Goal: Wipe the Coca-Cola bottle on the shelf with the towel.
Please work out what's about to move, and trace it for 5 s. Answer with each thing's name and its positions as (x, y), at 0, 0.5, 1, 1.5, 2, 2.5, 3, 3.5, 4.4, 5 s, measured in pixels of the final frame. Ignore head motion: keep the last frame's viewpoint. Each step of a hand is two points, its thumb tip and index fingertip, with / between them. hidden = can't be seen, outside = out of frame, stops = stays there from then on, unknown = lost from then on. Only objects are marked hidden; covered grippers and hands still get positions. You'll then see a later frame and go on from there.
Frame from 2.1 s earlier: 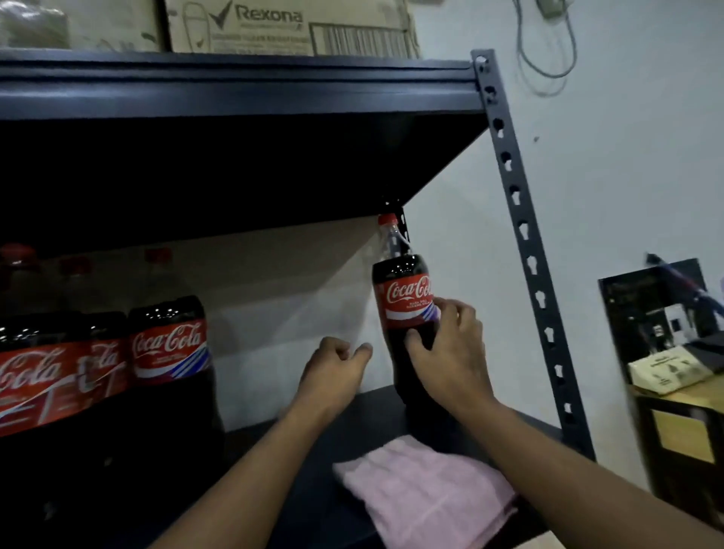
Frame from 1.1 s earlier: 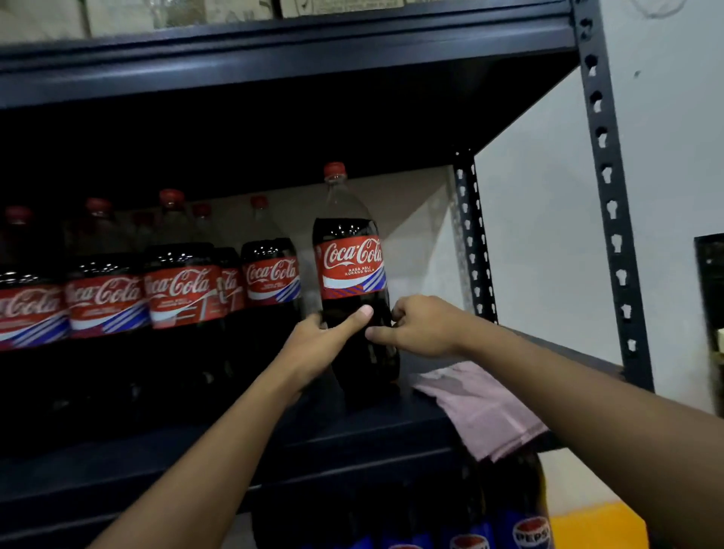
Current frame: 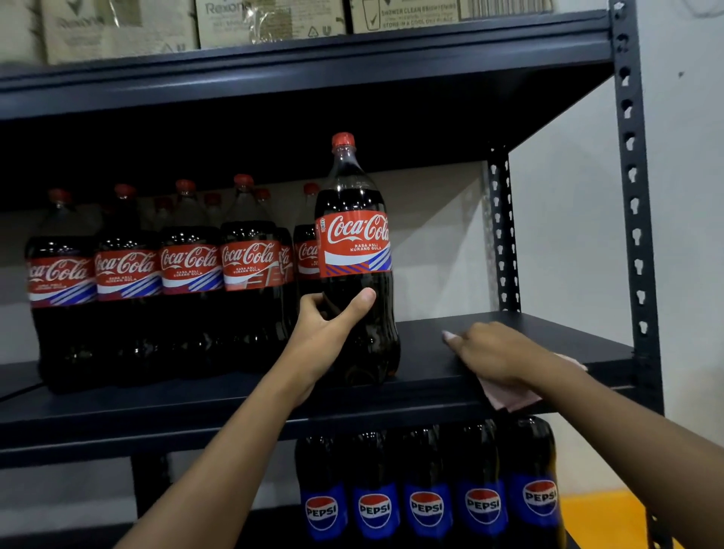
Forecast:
Coca-Cola bottle: (356, 263) (362, 258) (371, 275) (373, 274) (371, 264) (373, 263) (372, 266) (368, 257) (371, 261) (372, 263)
pink towel: (515, 379) (377, 248) (359, 174) (355, 187) (363, 223) (372, 230) (372, 206) (378, 297) (387, 322) (374, 199)
left hand: (372, 294)/(343, 294) (328, 282)/(372, 302) (336, 264)/(377, 259) (333, 267)/(370, 262) (360, 296)/(364, 276) (347, 268)/(387, 277) (336, 254)/(378, 255) (337, 256)/(379, 264) (334, 251)/(378, 263) (334, 243)/(378, 253)
right hand: (446, 325)/(469, 358) (350, 286)/(361, 230) (335, 208)/(335, 158) (333, 133)/(342, 149) (357, 269)/(353, 238) (353, 255)/(350, 212) (356, 232)/(357, 182) (376, 263)/(407, 216) (382, 294)/(421, 251) (383, 171)/(391, 143)

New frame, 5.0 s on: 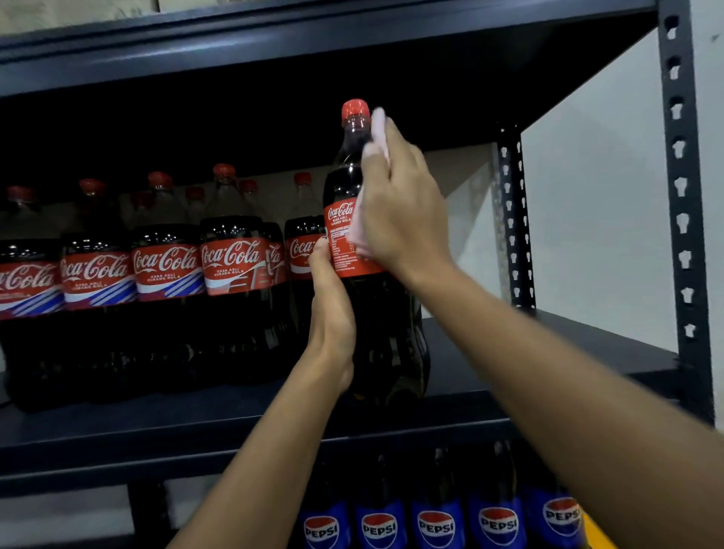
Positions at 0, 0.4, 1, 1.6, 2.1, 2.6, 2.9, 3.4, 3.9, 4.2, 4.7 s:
Coca-Cola bottle: (369, 263) (369, 258) (368, 262) (364, 258) (367, 261) (373, 256) (381, 264) (387, 249) (456, 243) (477, 239) (439, 273)
pink towel: (369, 187) (386, 331) (365, 174) (379, 263) (378, 207) (389, 269) (375, 187) (431, 306) (513, 227) (519, 248) (527, 282)
left hand: (323, 240)/(376, 250) (323, 244)/(376, 257) (326, 234)/(371, 247) (321, 238)/(378, 256) (332, 236)/(386, 247) (325, 238)/(378, 254) (352, 243)/(390, 250) (378, 223)/(418, 247) (481, 195)/(509, 237) (500, 211)/(515, 244) (451, 237)/(454, 260)
right hand: (378, 152)/(387, 119) (372, 328)/(421, 265) (371, 144)/(380, 115) (372, 237)/(410, 183) (376, 200)/(399, 152) (387, 240)/(418, 190) (379, 139)/(378, 118) (420, 291)/(436, 233) (498, 187)/(497, 206) (504, 243)/(490, 226) (522, 249)/(520, 271)

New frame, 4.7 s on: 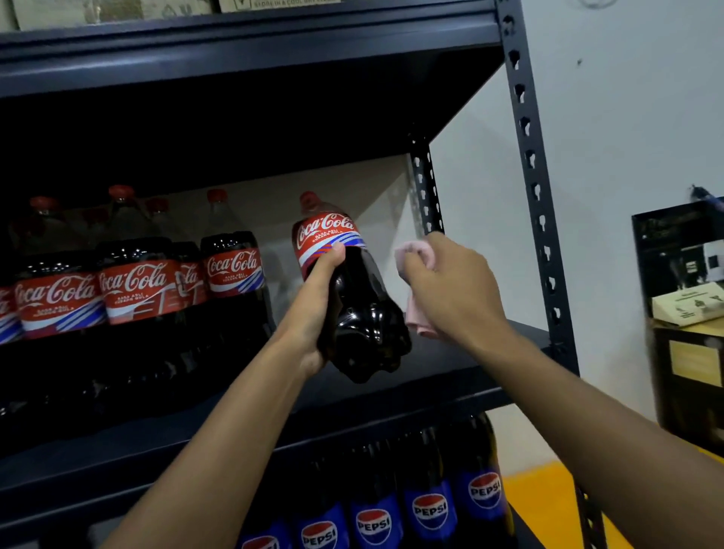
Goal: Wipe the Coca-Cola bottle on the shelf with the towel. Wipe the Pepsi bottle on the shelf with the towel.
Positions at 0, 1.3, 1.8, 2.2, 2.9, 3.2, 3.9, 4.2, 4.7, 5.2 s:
Coca-Cola bottle: (345, 283) (251, 287) (224, 295) (224, 295) (230, 359) stops
pink towel: (416, 285) (439, 365) (439, 365) (439, 365) (439, 365) (421, 377) outside outside outside outside
left hand: (350, 248)/(362, 269) (261, 335)/(225, 319) (223, 346)/(198, 341) (222, 351)/(198, 348) (239, 373)/(234, 377) (296, 473)/(290, 492) outside outside outside outside
right hand: (412, 256)/(413, 275) (264, 350)/(286, 299) (234, 346)/(260, 312) (233, 348)/(257, 323) (286, 346)/(313, 333) (346, 391)/(382, 368) outside outside outside outside

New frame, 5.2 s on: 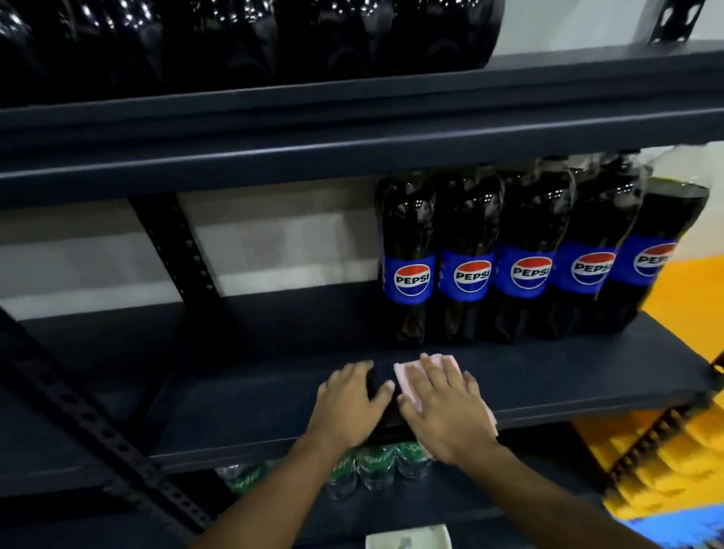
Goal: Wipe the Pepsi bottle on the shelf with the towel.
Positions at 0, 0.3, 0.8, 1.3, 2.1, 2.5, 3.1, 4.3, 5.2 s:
pink towel: (441, 396) (459, 393) (459, 403) (459, 403) (449, 399) (372, 358) (329, 266) (337, 272) (346, 268)
Pepsi bottle: (408, 260) (408, 259) (398, 268) (338, 306) (342, 306) (343, 306) (349, 315) (350, 315) (351, 307)
left hand: (393, 372)/(371, 347) (430, 285)/(374, 252) (413, 283)/(385, 255) (362, 324)/(326, 299) (366, 331)/(327, 306) (371, 334)/(328, 307) (312, 281)/(327, 292) (308, 220)/(354, 250) (313, 225)/(362, 252)
right hand: (405, 396)/(410, 365) (408, 382)/(417, 353) (407, 305)/(421, 287) (353, 349)/(370, 327) (420, 389)/(412, 363) (382, 315)/(373, 275) (324, 200)/(327, 228) (367, 209)/(350, 204) (366, 199)/(342, 201)

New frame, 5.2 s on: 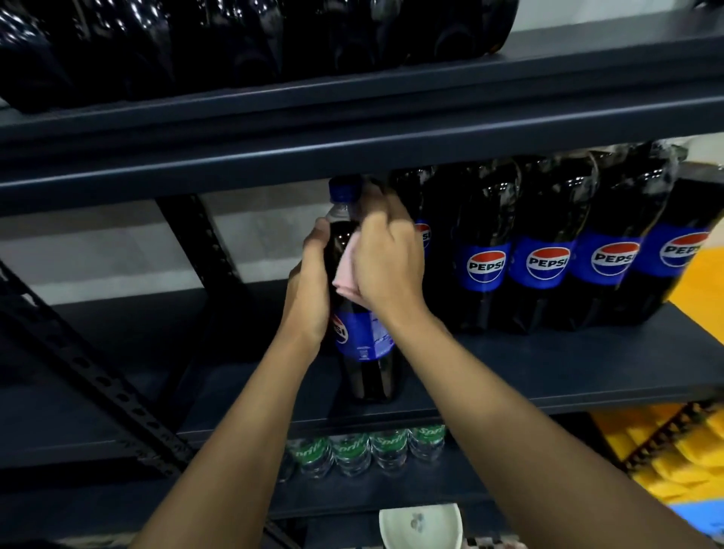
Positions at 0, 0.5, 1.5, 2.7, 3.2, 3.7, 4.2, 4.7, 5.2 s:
pink towel: (351, 269) (380, 357) (379, 368) (377, 322) (378, 307) (379, 316) (376, 315) (377, 309) (382, 350)
left hand: (323, 219)/(373, 244) (355, 229)/(345, 249) (352, 232)/(339, 250) (349, 235)/(360, 245) (366, 235)/(372, 242) (351, 234)/(366, 243) (364, 238)/(363, 244) (352, 235)/(365, 244) (365, 250)/(354, 260)
right hand: (376, 193)/(353, 195) (403, 324)/(395, 295) (399, 326)/(388, 301) (397, 267)/(394, 238) (394, 278)/(407, 239) (401, 257)/(398, 226) (395, 291)/(408, 254) (402, 250)/(397, 220) (411, 307)/(393, 289)

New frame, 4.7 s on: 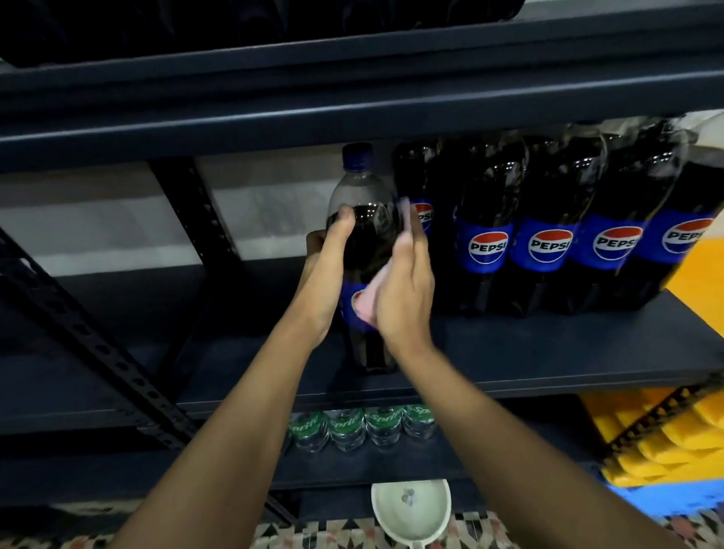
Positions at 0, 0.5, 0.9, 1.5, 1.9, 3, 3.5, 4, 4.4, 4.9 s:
pink towel: (380, 281) (383, 325) (391, 353) (460, 253) (479, 270) (448, 364) (427, 367) (427, 367) (427, 367) hidden
Pepsi bottle: (364, 266) (371, 267) (356, 260) (365, 272) (372, 279) (306, 278) (327, 276) (315, 270) (242, 252) (200, 244)
left hand: (355, 208)/(368, 221) (368, 224)/(356, 237) (399, 284)/(347, 280) (347, 231)/(393, 251) (372, 238)/(407, 265) (343, 281)/(300, 289) (368, 309)/(309, 281) (308, 321)/(286, 298) (235, 287)/(227, 273) (198, 276)/(193, 277)
right hand: (406, 225)/(401, 196) (411, 285)/(394, 267) (406, 297)/(391, 285) (450, 224)/(425, 212) (467, 240)/(443, 230) (403, 358)/(417, 348) (380, 327)/(388, 302) (326, 318)/(339, 282) (247, 286)/(267, 265) (208, 272)/(225, 257)

